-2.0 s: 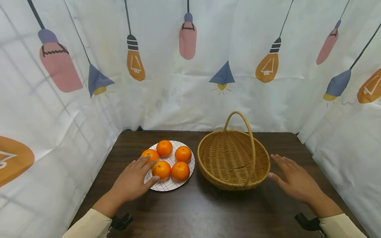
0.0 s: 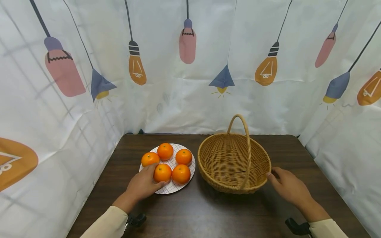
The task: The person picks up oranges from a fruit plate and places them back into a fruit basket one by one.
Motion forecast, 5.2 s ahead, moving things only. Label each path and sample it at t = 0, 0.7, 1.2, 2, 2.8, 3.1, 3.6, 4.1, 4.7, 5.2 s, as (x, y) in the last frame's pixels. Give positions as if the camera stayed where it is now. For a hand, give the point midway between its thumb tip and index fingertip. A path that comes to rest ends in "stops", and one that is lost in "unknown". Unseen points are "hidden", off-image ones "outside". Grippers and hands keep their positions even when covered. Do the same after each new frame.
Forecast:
orange: (163, 173) (164, 166) (176, 164) (188, 160) (201, 159) (204, 159) (216, 169) (232, 171) stops
left hand: (155, 175) (156, 168) (168, 164) (181, 159) (194, 157) (197, 156) (199, 157) (194, 160) (181, 164) (174, 169)

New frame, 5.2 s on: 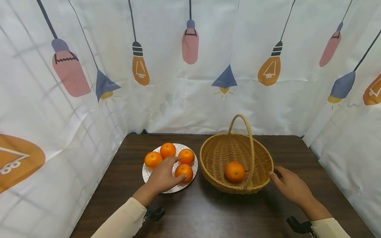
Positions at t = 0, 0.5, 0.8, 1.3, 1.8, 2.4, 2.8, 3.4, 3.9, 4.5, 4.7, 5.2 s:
orange: (184, 174) (184, 174) (183, 174) (182, 174) (181, 173) (182, 167) (186, 161) (193, 155) (199, 153) (208, 156) (210, 157) (213, 168)
left hand: (176, 169) (175, 174) (176, 175) (176, 176) (175, 175) (175, 166) (179, 160) (186, 154) (194, 151) (203, 154) (205, 156) (206, 159)

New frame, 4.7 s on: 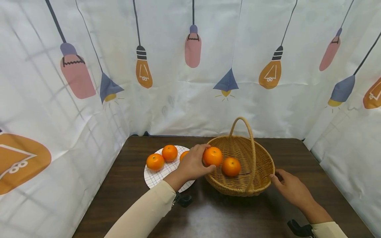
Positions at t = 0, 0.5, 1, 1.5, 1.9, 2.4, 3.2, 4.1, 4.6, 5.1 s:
orange: (213, 157) (216, 168) (242, 175) stops
left hand: (207, 157) (208, 161) (205, 163) (194, 166) (181, 167) (165, 165) (151, 163) stops

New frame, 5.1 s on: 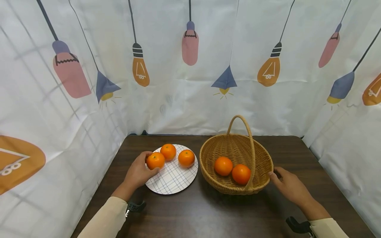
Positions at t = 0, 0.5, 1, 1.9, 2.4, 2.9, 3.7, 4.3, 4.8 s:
orange: (155, 161) (164, 161) (171, 159) (185, 154) (193, 151) (202, 150) (212, 159) (222, 173) (222, 173)
left hand: (147, 163) (156, 162) (164, 160) (179, 155) (187, 152) (196, 150) (205, 155) (201, 157) (192, 158)

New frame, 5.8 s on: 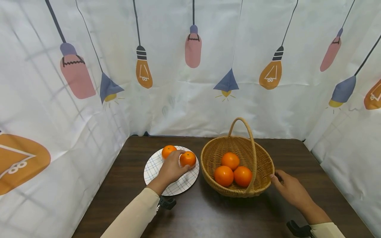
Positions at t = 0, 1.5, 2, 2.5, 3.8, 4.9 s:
orange: (188, 160) (189, 160) (190, 163) (189, 162) (194, 152) (210, 152)
left hand: (181, 160) (183, 160) (185, 165) (184, 162) (188, 152) (204, 152)

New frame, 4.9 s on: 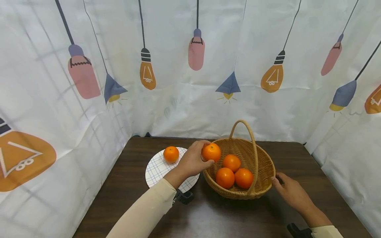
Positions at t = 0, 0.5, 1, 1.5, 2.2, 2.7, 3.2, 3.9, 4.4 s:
orange: (211, 153) (213, 155) (220, 163) stops
left hand: (206, 153) (208, 155) (205, 156) (198, 158) (181, 158) (170, 157) (163, 156) stops

